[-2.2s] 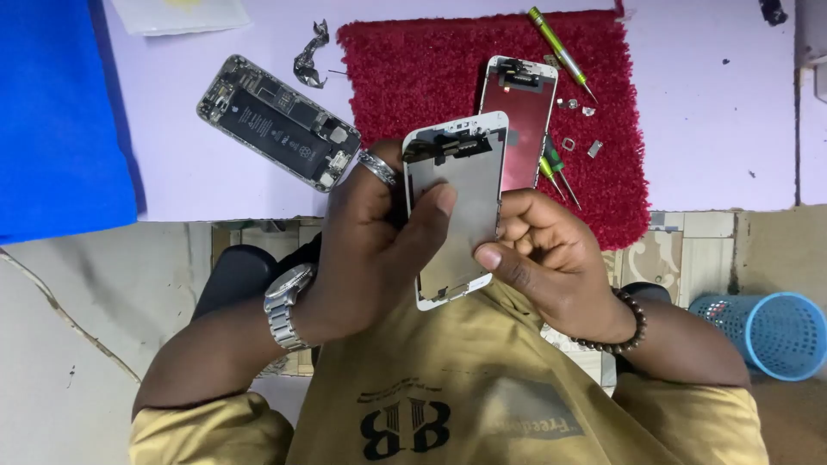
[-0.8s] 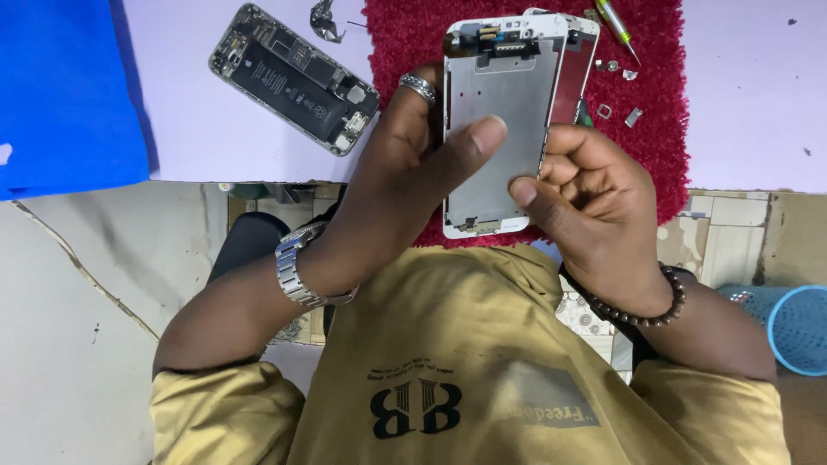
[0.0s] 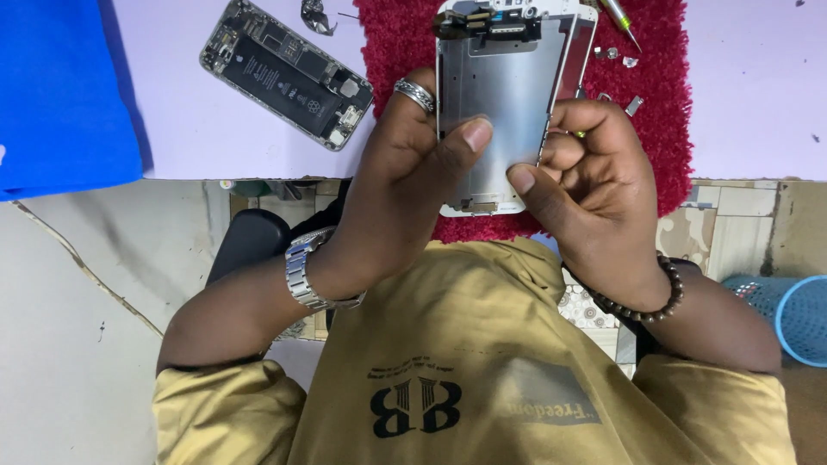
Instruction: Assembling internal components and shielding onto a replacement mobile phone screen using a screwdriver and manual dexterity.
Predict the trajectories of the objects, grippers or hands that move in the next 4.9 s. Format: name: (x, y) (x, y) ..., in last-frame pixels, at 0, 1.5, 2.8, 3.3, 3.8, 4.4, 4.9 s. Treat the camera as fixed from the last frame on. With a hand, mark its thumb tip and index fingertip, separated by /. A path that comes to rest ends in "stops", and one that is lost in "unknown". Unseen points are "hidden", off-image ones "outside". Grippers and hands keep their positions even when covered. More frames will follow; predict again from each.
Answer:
white-framed phone screen assembly: (501, 106) (444, 92) (443, 90) (444, 97) (454, 102) (454, 97) (462, 101)
silver metal shield plate: (499, 114) (444, 97) (444, 95) (444, 99) (455, 103) (457, 99) (463, 104)
left hand: (481, 128)/(488, 98) (429, 106)/(424, 60) (425, 99)/(421, 55) (418, 96)/(418, 97) (437, 97)/(438, 62) (437, 96)/(414, 126) (459, 99)/(464, 74)
right hand: (519, 172)/(542, 127) (489, 204)/(473, 203) (491, 212)/(499, 194) (513, 185)/(527, 184) (505, 183)/(517, 158) (499, 173)/(503, 152) (505, 164)/(495, 169)

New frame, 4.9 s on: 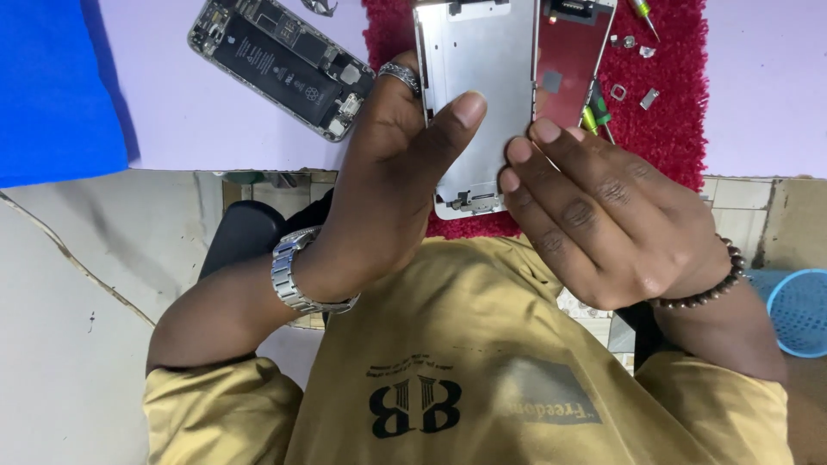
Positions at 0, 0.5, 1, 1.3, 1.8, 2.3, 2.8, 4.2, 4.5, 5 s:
white-framed phone screen assembly: (477, 99) (484, 107) (471, 92) (462, 92) (462, 90) (459, 92) (460, 97) (461, 101) (434, 93) (438, 84)
silver metal shield plate: (478, 102) (484, 108) (470, 96) (456, 95) (456, 93) (456, 96) (457, 101) (458, 105) (430, 96) (436, 92)
left hand: (476, 98)/(480, 70) (476, 96)/(482, 67) (434, 73)/(448, 90) (425, 128)/(415, 65) (408, 145)/(416, 80) (418, 94)/(415, 133) (417, 97)/(423, 115) (416, 110)/(427, 105) (403, 93)/(404, 60) (426, 87)/(376, 1)
right hand: (520, 166)/(510, 172) (520, 178)/(522, 185) (517, 160)/(508, 165) (490, 263)/(498, 213) (470, 264)/(489, 197) (467, 267)/(484, 203) (470, 265)/(490, 203) (455, 267)/(472, 218) (493, 246)/(502, 193) (671, 71)/(662, 59)

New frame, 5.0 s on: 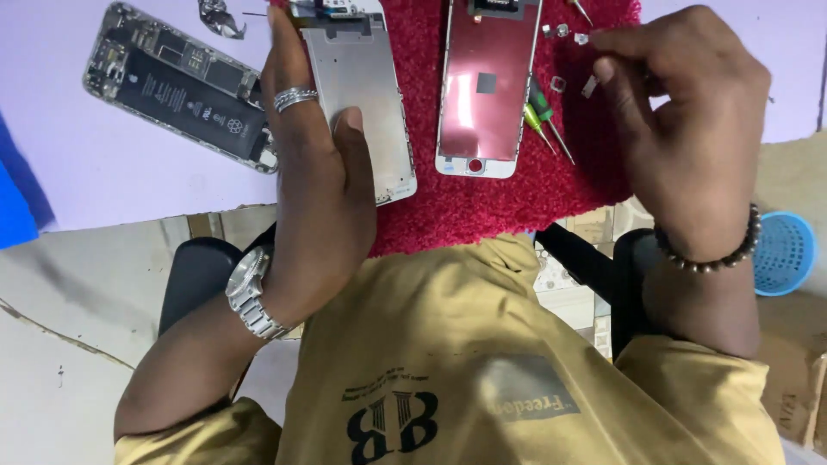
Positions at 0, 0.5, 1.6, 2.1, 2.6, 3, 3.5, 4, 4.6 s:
white-framed phone screen assembly: (359, 101) (363, 101) (361, 104) (358, 102) (344, 97) (339, 96) (354, 98) (359, 96) (365, 97)
green and black screwdriver: (541, 106) (541, 106) hidden (661, 144) (518, 152) (525, 120) (430, 185) stops
left hand: (347, 105)/(271, 21) (362, 134)/(316, 53) (359, 195)/(370, 162) (370, 180)/(370, 156) (356, 166)/(355, 149) (363, 149)/(349, 127) (358, 187)/(347, 180) (318, 198)/(339, 193) (334, 200)/(350, 194)
right hand: (603, 56)/(593, 45) (580, 34)/(585, 35) (689, 131)/(651, 96) (592, 150)/(559, 149) (474, 182)/(460, 168) (472, 157)/(500, 69) (411, 187)/(407, 135) (419, 186)/(409, 135) (425, 190)/(406, 131)

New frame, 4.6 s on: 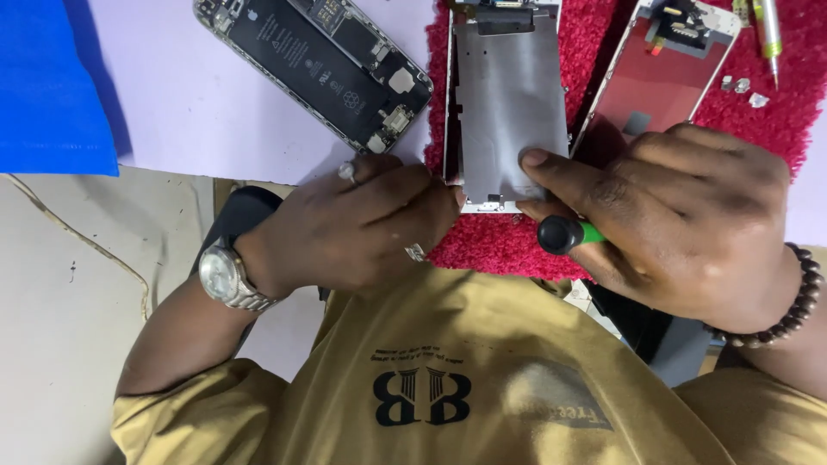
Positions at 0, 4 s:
silver metal shield plate: (512, 111) outside
green and black screwdriver: (571, 234) (775, 238)
left hand: (430, 204)/(448, 201) (454, 187)/(460, 176)
right hand: (548, 231)/(542, 157) (734, 276)/(734, 190)

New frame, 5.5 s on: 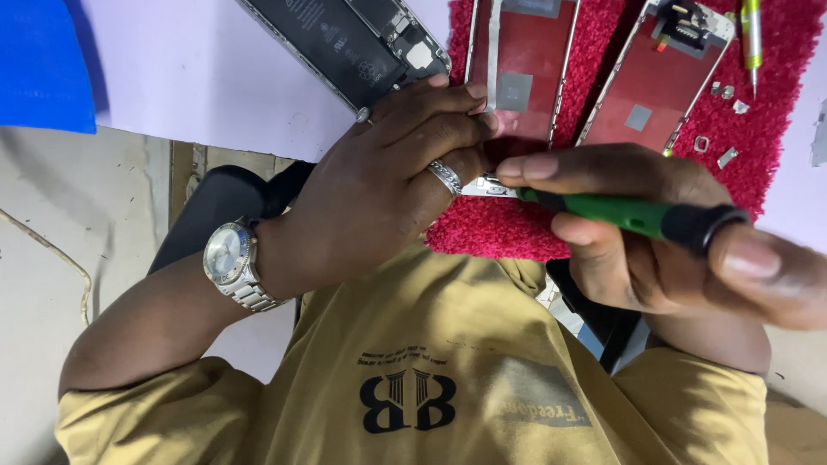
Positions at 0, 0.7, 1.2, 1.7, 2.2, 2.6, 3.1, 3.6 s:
green and black screwdriver: (614, 213) (596, 220) (596, 218) (620, 200) (625, 193) (629, 204) (606, 206) (625, 181)
right hand: (720, 237)/(532, 176) (596, 240)/(554, 219) (563, 255)/(685, 237) (578, 201)/(594, 172) (583, 191)/(602, 164) (606, 203)/(629, 175) (545, 246)/(680, 201) (613, 202)/(774, 184)

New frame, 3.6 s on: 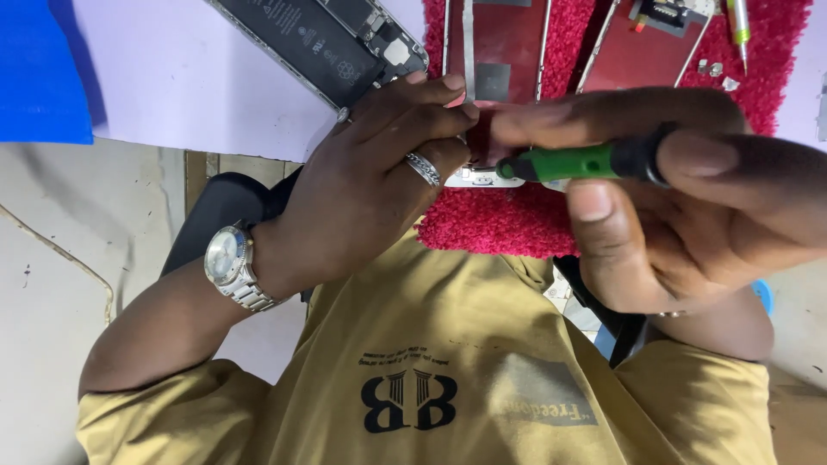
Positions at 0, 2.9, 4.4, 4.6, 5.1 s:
green and black screwdriver: (575, 163) (670, 208) (594, 222) (602, 219) (603, 215)
left hand: (466, 155)/(466, 147) (467, 209)/(476, 163) (462, 183)/(465, 153) (464, 178)/(480, 147) (473, 170)/(496, 149)
right hand: (575, 185)/(699, 153) (684, 251)/(674, 164) (605, 271)/(580, 222) (611, 234)/(705, 254) (569, 234)/(715, 246)

